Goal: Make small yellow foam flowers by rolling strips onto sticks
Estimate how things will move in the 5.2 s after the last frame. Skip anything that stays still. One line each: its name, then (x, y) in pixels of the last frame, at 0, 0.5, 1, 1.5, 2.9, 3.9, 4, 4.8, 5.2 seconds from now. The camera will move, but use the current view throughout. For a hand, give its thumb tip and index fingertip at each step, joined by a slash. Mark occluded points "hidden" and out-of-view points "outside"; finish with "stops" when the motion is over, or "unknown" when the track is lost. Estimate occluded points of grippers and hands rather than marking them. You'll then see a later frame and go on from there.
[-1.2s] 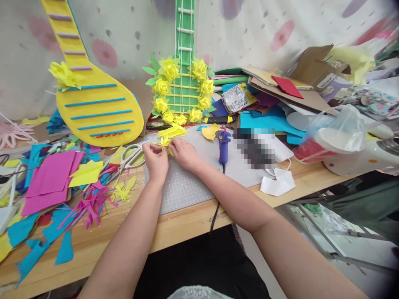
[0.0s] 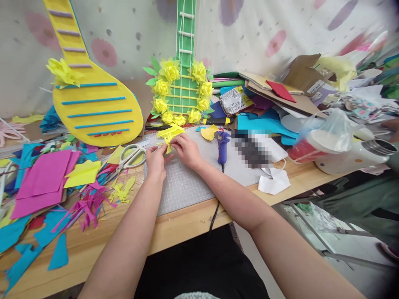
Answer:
small yellow foam flower: (168, 144) (167, 144) (168, 145) (169, 146) (157, 140) (172, 140) stops
thin white stick: hidden hidden hidden hidden (180, 143) (185, 136) stops
left hand: (167, 145)/(158, 147) (167, 146)/(156, 147) (166, 147)/(154, 147) (168, 146)/(155, 147) (155, 145)/(143, 145) (164, 144)/(154, 143) (165, 144)/(155, 141) (172, 148)/(162, 138) (170, 147)/(161, 136)
right hand: (172, 143)/(169, 145) (173, 144)/(170, 145) (171, 146)/(170, 147) (171, 145)/(171, 148) (180, 145)/(177, 144) (175, 144)/(179, 147) (176, 140)/(182, 144) (178, 143)/(182, 147) (180, 143)/(181, 142)

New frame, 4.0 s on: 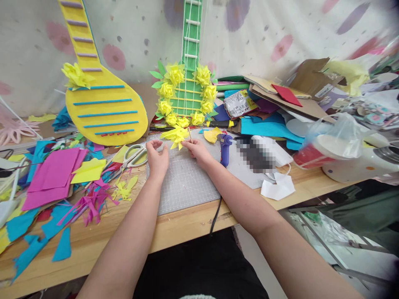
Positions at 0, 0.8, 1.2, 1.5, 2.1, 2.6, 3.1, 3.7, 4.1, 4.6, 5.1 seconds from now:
small yellow foam flower: (178, 140) (176, 140) (176, 140) (174, 139) (175, 137) (174, 143) (172, 148) stops
thin white stick: (190, 136) (188, 139) (189, 137) (178, 147) (181, 144) stops
left hand: (168, 145)/(158, 142) (175, 148)/(165, 138) (173, 148)/(164, 137) (171, 147)/(165, 137) (174, 150)/(170, 136) (173, 148)/(176, 141) (175, 148)/(176, 142) stops
right hand: (179, 141)/(185, 146) (180, 144)/(185, 148) (182, 144)/(184, 144) (177, 149)/(173, 146) (178, 147)/(176, 141) (178, 146)/(175, 144) stops

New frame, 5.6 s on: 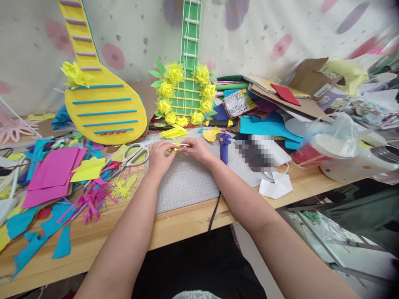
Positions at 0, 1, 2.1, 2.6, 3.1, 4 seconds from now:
left hand: (172, 150)/(176, 147) (176, 153)/(176, 154) (162, 146)/(163, 141) (173, 152)/(170, 145) (173, 151)/(171, 152) (174, 150)/(174, 148)
right hand: (178, 148)/(178, 149) (181, 152)/(182, 153) (185, 138)/(185, 143) (179, 149)/(179, 150) (177, 153)/(177, 150) (179, 149)/(179, 150)

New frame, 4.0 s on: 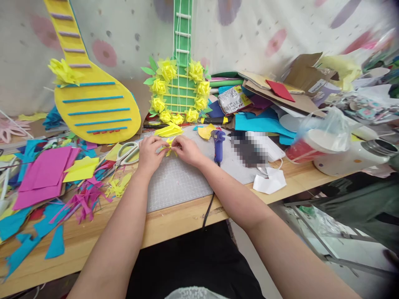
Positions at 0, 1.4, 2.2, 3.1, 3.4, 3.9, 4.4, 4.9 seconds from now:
small yellow foam flower: (169, 146) (168, 146) (167, 146) (167, 139) (168, 137) (164, 134) stops
left hand: (169, 148)/(169, 146) (168, 146)/(168, 146) (165, 142)/(163, 144) (166, 146)/(165, 148) (170, 144)/(169, 146) (164, 139)/(163, 141) (167, 141)/(166, 143) (162, 140)/(161, 141)
right hand: (174, 147)/(173, 148) (172, 145)/(171, 147) (173, 145)/(173, 145) (172, 141)/(173, 143) (173, 141)/(173, 143) (167, 143)/(172, 141) (173, 138)/(178, 136) (167, 146)/(174, 139)

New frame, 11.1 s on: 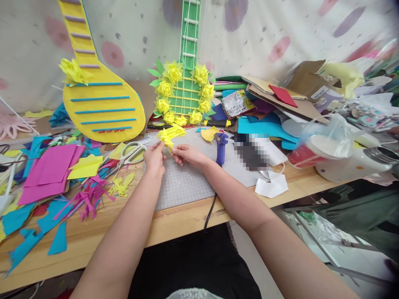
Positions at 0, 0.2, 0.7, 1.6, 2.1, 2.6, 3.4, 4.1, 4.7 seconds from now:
small yellow foam flower: (166, 140) (166, 140) (164, 140) (163, 141) (170, 141) (172, 141) stops
thin white stick: (173, 151) (171, 151) (170, 151) (171, 151) (175, 136) (180, 133) stops
left hand: (166, 140)/(163, 142) (164, 140)/(161, 141) (162, 140)/(160, 142) (161, 140)/(158, 141) (164, 143)/(163, 142) (176, 147)/(170, 141) (170, 152)/(170, 150) (171, 148)/(167, 147) (172, 146)/(167, 143)
right hand: (171, 149)/(173, 155) (170, 151)/(172, 155) (170, 151)/(172, 156) (170, 155)/(176, 156) (179, 143)/(181, 147) (180, 137)/(181, 148) (179, 141)/(181, 146) (181, 140)/(179, 142) (179, 140)/(182, 139)

